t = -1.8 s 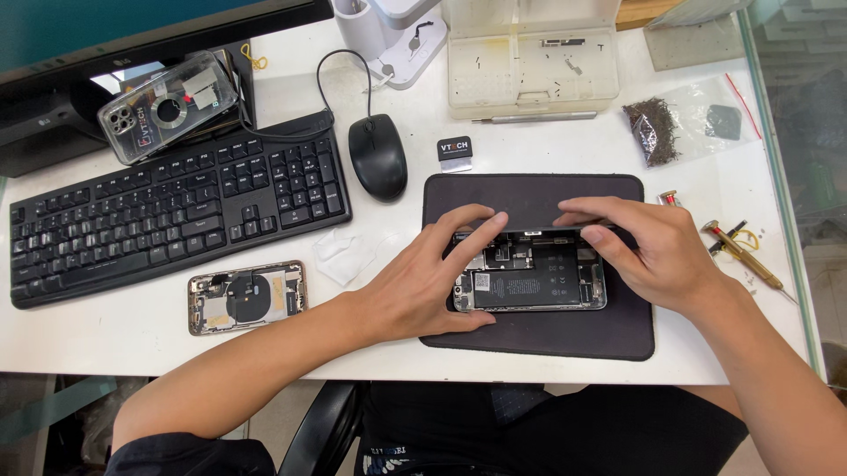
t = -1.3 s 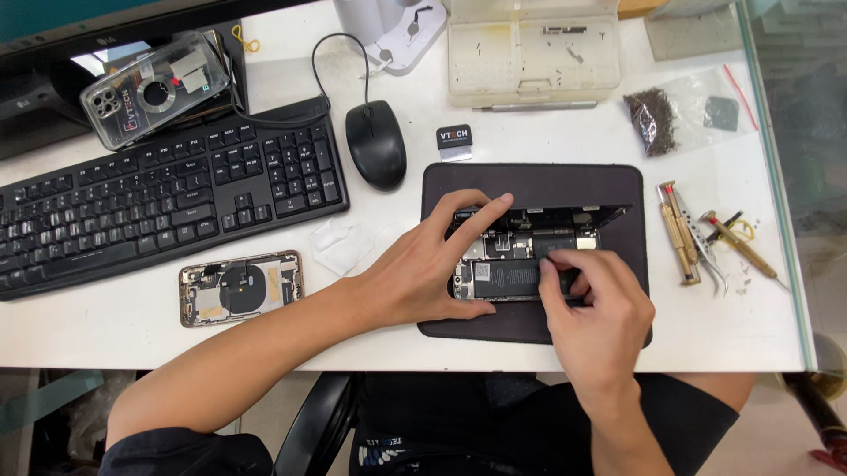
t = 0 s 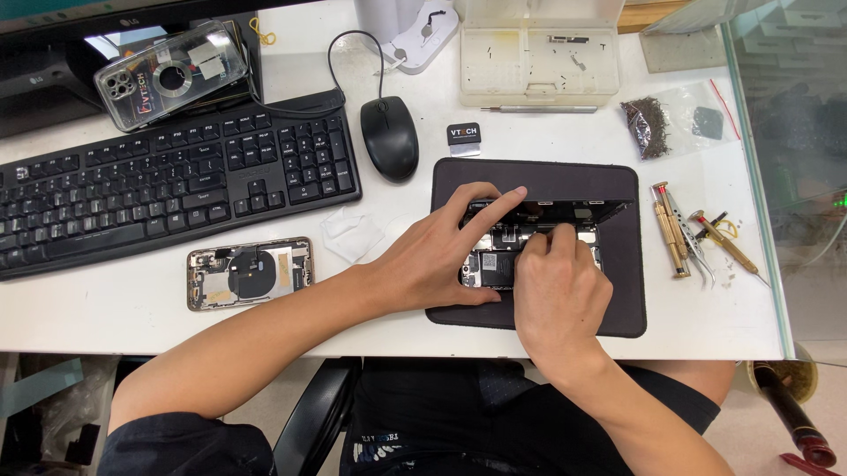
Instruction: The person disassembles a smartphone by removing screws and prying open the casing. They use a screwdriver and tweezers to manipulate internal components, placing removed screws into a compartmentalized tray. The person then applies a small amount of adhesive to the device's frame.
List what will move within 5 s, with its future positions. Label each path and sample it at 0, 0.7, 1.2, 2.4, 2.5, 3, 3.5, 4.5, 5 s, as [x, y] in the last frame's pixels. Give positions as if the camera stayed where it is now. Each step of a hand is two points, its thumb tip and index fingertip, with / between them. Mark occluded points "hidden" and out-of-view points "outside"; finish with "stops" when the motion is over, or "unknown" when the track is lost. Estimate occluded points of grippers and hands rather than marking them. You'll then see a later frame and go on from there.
opened smartphone with black screen: [529, 249] [544, 252] [553, 248] stops
plain gold screwdriver: [668, 238] [668, 238] [686, 222] [760, 300] [724, 343] [672, 321] [726, 282] [671, 236] [671, 236]
dark brass screwdriver with red cap: [728, 245] [728, 245] [728, 245] [728, 245] [728, 245] [728, 245] [728, 245] [736, 237] [806, 232]
left hand: [489, 307]/[518, 190] [498, 306]/[527, 191] [506, 300]/[531, 188] [519, 302]/[525, 194] [518, 300]/[523, 195] [518, 303]/[520, 209] [519, 307]/[523, 212] [519, 295]/[522, 204] [517, 296]/[521, 202]
right hand: [546, 256]/[546, 263] [736, 234]/[737, 222] [681, 240]/[695, 236] [843, 326]/[815, 297] [764, 366]/[757, 330] [671, 342]/[688, 317] [699, 267]/[736, 255] [739, 243]/[742, 226] [791, 238]/[812, 227]

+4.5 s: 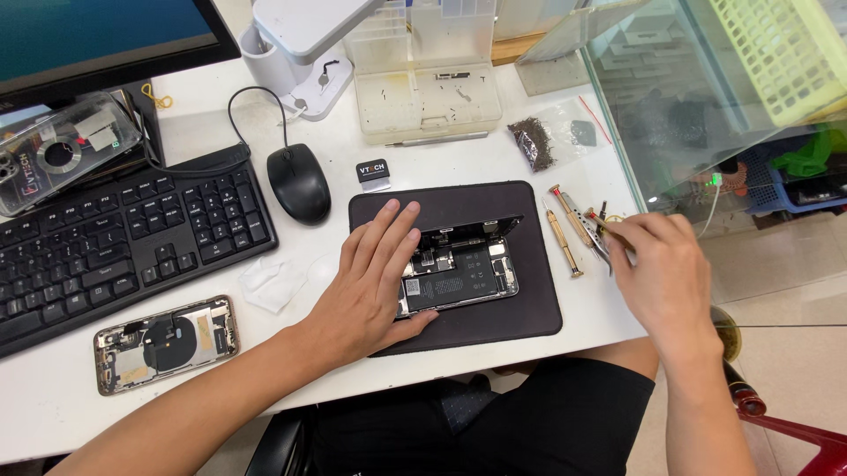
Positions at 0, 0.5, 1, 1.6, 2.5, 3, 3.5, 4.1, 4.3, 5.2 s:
dark brass screwdriver with red cap: [614, 234] [655, 223] [635, 197] [625, 201] [634, 212] [651, 214] [630, 252] [627, 232] [625, 223] [614, 228]
small black stick-shaped tool: [601, 218] [601, 218] [601, 218] hidden hidden [618, 217] stops
right hand: [617, 238]/[617, 224] [646, 229]/[657, 218] [619, 202]/[636, 189] [604, 206]/[614, 207] [618, 211]/[628, 213] [636, 211]/[639, 208] [622, 248]/[617, 225] [605, 225]/[617, 221] [603, 222]/[612, 220] [598, 225]/[611, 218]

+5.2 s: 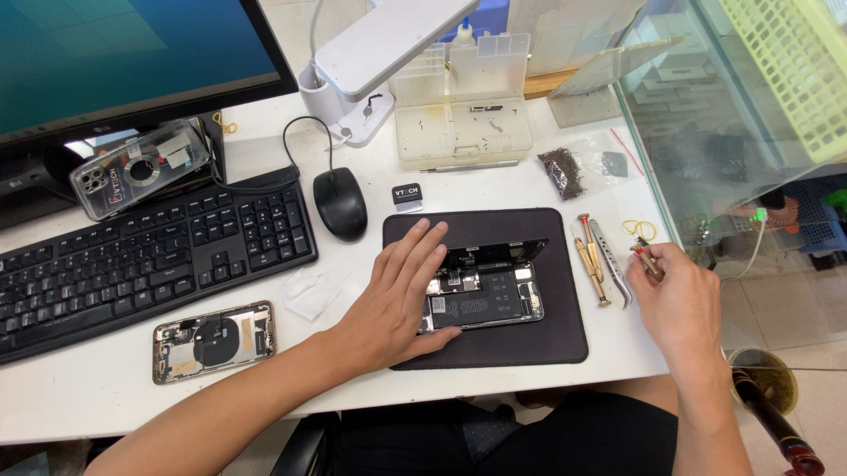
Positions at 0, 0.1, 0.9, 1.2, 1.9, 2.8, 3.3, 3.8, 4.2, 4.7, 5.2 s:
dark brass screwdriver with red cap: [650, 264] [649, 265] [665, 389] [658, 400] [603, 171] [440, 94] [510, 86] [452, 238] [450, 246] stops
right hand: [633, 260]/[646, 254] [633, 259]/[644, 255] [639, 395]/[643, 361] [656, 409]/[648, 377] [576, 189]/[567, 177] [442, 109]/[440, 103] [512, 88]/[503, 96] [520, 260]/[512, 244] [482, 270]/[498, 226] [482, 267]/[499, 222] [477, 270]/[491, 226]

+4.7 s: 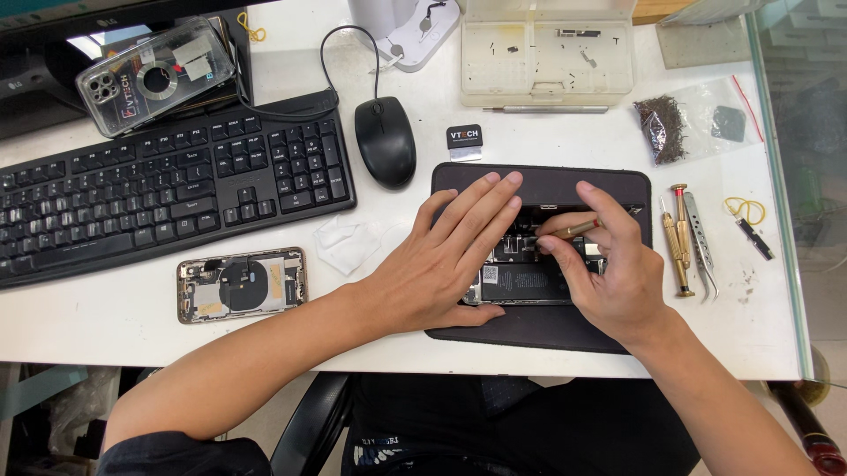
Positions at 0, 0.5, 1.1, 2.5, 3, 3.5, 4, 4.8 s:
dark brass screwdriver with red cap: [572, 231] [562, 234] [541, 246] [834, 201] [736, 208] stops
light gold screwdriver with red cap: [683, 227] [683, 227] [683, 227] [683, 227] [696, 225] [755, 227] [574, 232] [568, 231]
right hand: [545, 237]/[583, 187] [538, 240]/[571, 192] [539, 247]/[541, 201] [764, 201]/[803, 165] [698, 208]/[712, 206] [780, 194]/[779, 193] [558, 237]/[596, 181] [548, 235]/[581, 184]

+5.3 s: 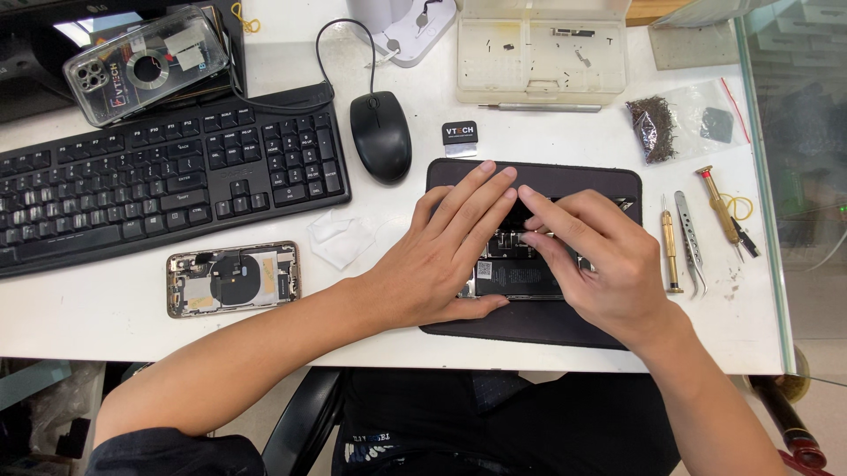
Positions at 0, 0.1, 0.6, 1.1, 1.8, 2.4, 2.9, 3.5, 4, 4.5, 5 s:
light gold screwdriver with red cap: [543, 231] [541, 236] [541, 236] [561, 234] [558, 228] [563, 230] [558, 233] [543, 240] [527, 245] [529, 246] [569, 230]
left hand: [502, 309]/[510, 191] [500, 308]/[510, 190] [501, 305]/[513, 195] [504, 275]/[500, 242] [488, 256]/[497, 239] [497, 271]/[496, 246] [496, 262]/[480, 251] [496, 257]/[481, 250] [493, 257]/[481, 250] [493, 260]/[478, 251] [497, 265]/[481, 252]
right hand: [529, 238]/[524, 188] [530, 241]/[518, 196] [544, 243]/[535, 192] [553, 240]/[592, 172] [552, 229]/[575, 171] [560, 232]/[589, 169] [550, 232]/[578, 174] [530, 241]/[547, 189] [515, 262]/[516, 207] [529, 260]/[527, 207] [565, 235]/[610, 169]

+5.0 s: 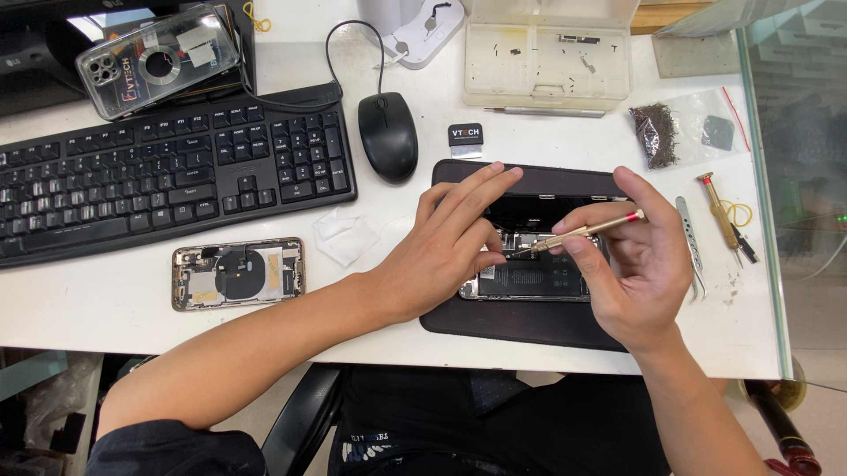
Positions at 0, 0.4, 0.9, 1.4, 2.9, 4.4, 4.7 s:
light gold screwdriver with red cap: [574, 234] [558, 232] [537, 239] [531, 241] [518, 245] [525, 229] [523, 229]
left hand: [502, 267]/[486, 254] [500, 267]/[483, 256] [500, 257]/[485, 248] [501, 255]/[488, 244] [489, 259]/[478, 239] stops
right hand: [570, 238]/[616, 174] [549, 237]/[586, 175] [524, 245]/[545, 190] [510, 245]/[525, 198] [507, 263]/[501, 215] [507, 232]/[525, 185] [504, 232]/[518, 184]

